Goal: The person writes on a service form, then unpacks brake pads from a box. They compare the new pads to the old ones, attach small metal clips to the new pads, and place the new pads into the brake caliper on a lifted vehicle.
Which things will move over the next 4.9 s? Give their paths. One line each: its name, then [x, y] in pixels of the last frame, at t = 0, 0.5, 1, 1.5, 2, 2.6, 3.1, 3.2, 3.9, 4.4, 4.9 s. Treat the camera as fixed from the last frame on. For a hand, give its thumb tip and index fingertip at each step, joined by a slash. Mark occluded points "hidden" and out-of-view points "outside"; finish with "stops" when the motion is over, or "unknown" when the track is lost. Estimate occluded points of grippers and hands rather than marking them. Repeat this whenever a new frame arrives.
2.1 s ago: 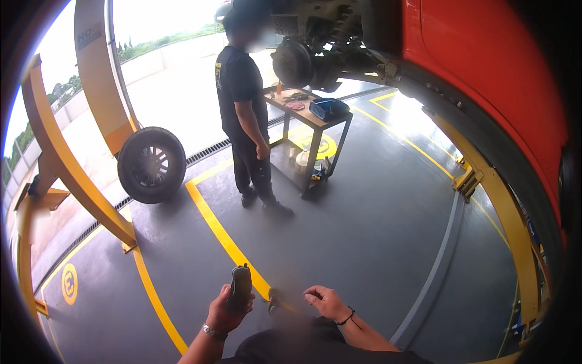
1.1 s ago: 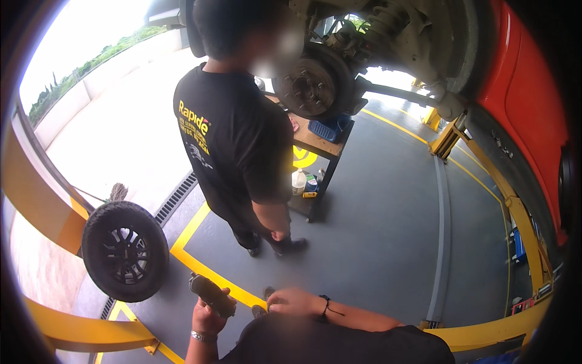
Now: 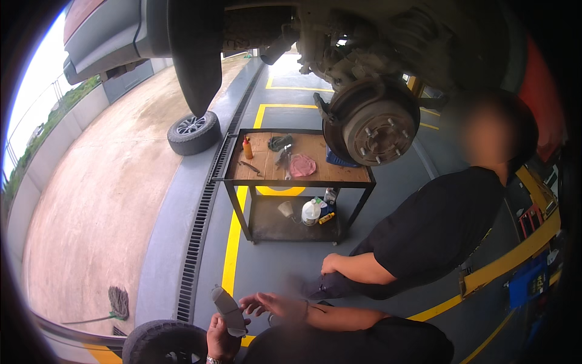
new gray brake pad: [229, 311] [252, 228] [290, 224] [309, 224] [305, 180] [302, 155] [274, 150] [275, 151] [279, 147] [294, 169] [295, 181]
worn brake pad with metal clips: [283, 158] [283, 158] [283, 158] [286, 160] [267, 139] [266, 98] [273, 108] [274, 110] [274, 110] [269, 115] [272, 142]
left hand: [222, 318]/[228, 308] [243, 230]/[245, 237] [258, 181]/[253, 185] [283, 169]/[276, 165] [260, 151]/[265, 152] [239, 134]/[273, 143] [251, 144]/[280, 163] [251, 147]/[278, 166] [242, 159]/[273, 170] [256, 169]/[280, 173] [273, 172]/[266, 171]
right hand: [258, 294]/[241, 304] [268, 217]/[247, 217] [304, 226]/[290, 213] [321, 225]/[312, 215] [320, 182]/[308, 170] [314, 157]/[300, 150] [275, 160]/[269, 143] [278, 160]/[267, 145] [277, 157]/[277, 140] [280, 181]/[302, 165] [292, 189]/[305, 176]

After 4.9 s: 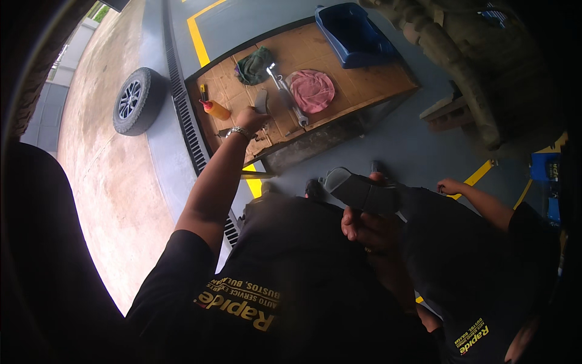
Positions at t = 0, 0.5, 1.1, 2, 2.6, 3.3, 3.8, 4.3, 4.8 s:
new gray brake pad: [362, 192] [363, 205] [342, 187] [336, 156] [328, 169] [336, 174] [326, 172] [303, 184] [296, 185]
worn dark brake pad: [227, 133] [246, 132] [240, 145] [289, 171] [291, 173] [299, 167] [306, 153] [290, 147] [281, 146]
left hand: [271, 117]/[259, 117] [235, 141]/[243, 124] [237, 163]/[249, 130] [264, 184]/[309, 150] [269, 179]/[307, 148] [276, 180]/[318, 143] [297, 181]/[329, 154] [290, 193]/[322, 157] [278, 194]/[313, 160]
right hand: [366, 217]/[371, 170] [396, 237]/[379, 189] [338, 223]/[360, 161] [324, 182]/[352, 143] [337, 176]/[342, 151] [346, 182]/[350, 153] [341, 178]/[339, 152] [318, 193]/[317, 162] [310, 195]/[311, 164]

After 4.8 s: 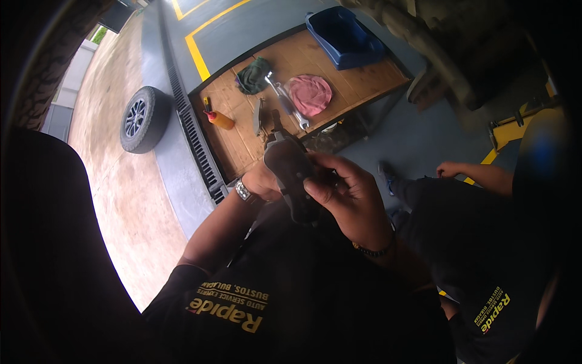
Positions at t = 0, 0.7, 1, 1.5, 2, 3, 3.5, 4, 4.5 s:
new gray brake pad: [294, 178] [350, 184] [385, 226] [336, 216] [297, 201] [506, 72] [490, 63] [511, 150] [500, 197]
worn dark brake pad: [277, 144] [250, 138] [248, 145] [256, 156] [243, 156] stops
left hand: [280, 191]/[311, 157] [259, 150]/[254, 133] [249, 151]/[250, 139] [263, 156]/[257, 142] [282, 226]/[293, 185] [422, 46]/outside [463, 77]/outside [429, 165]/[461, 134] [401, 206]/[447, 190]
right hand: [307, 186]/[306, 158] [365, 202]/[367, 164] [399, 229]/[414, 214] [348, 229]/[344, 225] [307, 223]/[296, 225] unknown

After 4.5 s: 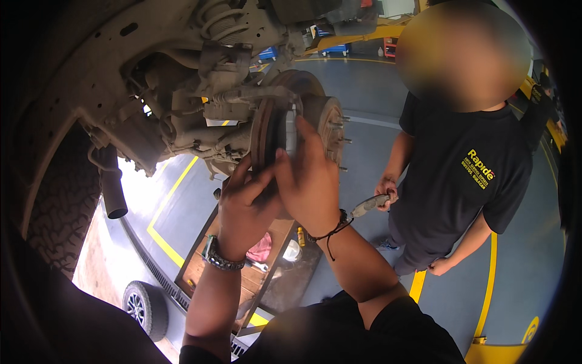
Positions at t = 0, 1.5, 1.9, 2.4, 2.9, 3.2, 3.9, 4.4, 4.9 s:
new gray brake pad: [290, 132] [268, 122] [270, 123] [271, 132] [272, 128] [271, 126] [269, 122] [272, 117] [272, 116]
left hand: [279, 193]/[275, 161] [268, 149]/[244, 110] [263, 144]/[249, 112] [261, 155]/[246, 124] [252, 153]/[242, 128] [259, 155]/[245, 127] [262, 147]/[233, 111] [266, 153]/[249, 116] [274, 155]/[265, 115]
right hand: [278, 154]/[300, 119] [265, 94]/[272, 66] [271, 95]/[277, 67] [273, 99]/[279, 70] [279, 184]/[277, 171] [289, 177]/[280, 156] [296, 172]/[287, 156] stops

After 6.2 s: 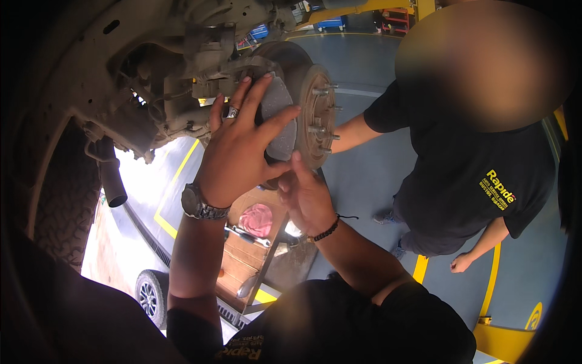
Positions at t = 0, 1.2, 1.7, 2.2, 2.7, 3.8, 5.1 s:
new gray brake pad: [278, 116] [355, 187] [401, 298] [448, 296] [481, 272] [465, 224] [513, 122]
worn brake pad with metal clips: [396, 201] [396, 201] [396, 201] [396, 201] hidden [303, 159] [473, 121]
worn dark brake pad: [246, 287] hidden [250, 281] [241, 270] [273, 260] hidden hidden
left hand: [279, 161]/[295, 109] [295, 231]/[281, 194] [242, 278]/[242, 276] [227, 267]/[226, 261] [256, 259]/[255, 254] [287, 182]/[283, 174] [481, 108]/[480, 91]
right hand: [297, 153]/[280, 169] [381, 220]/[344, 191] [413, 314]/[393, 299] [460, 310]/[440, 298] [490, 284]/[475, 272] [475, 231]/[459, 221] [519, 127]/[510, 116]

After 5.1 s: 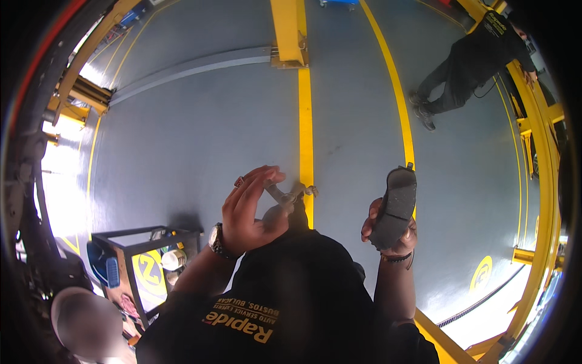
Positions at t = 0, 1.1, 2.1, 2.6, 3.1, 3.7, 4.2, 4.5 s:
new gray brake pad: [396, 207] [403, 3] outside outside outside outside outside outside
worn brake pad with metal clips: [285, 196] outside outside outside outside outside outside outside
left hand: [279, 206]/[274, 169] outside outside outside outside outside outside outside
right hand: [406, 231]/[396, 184] [414, 7]/[402, 0] outside outside outside outside outside outside

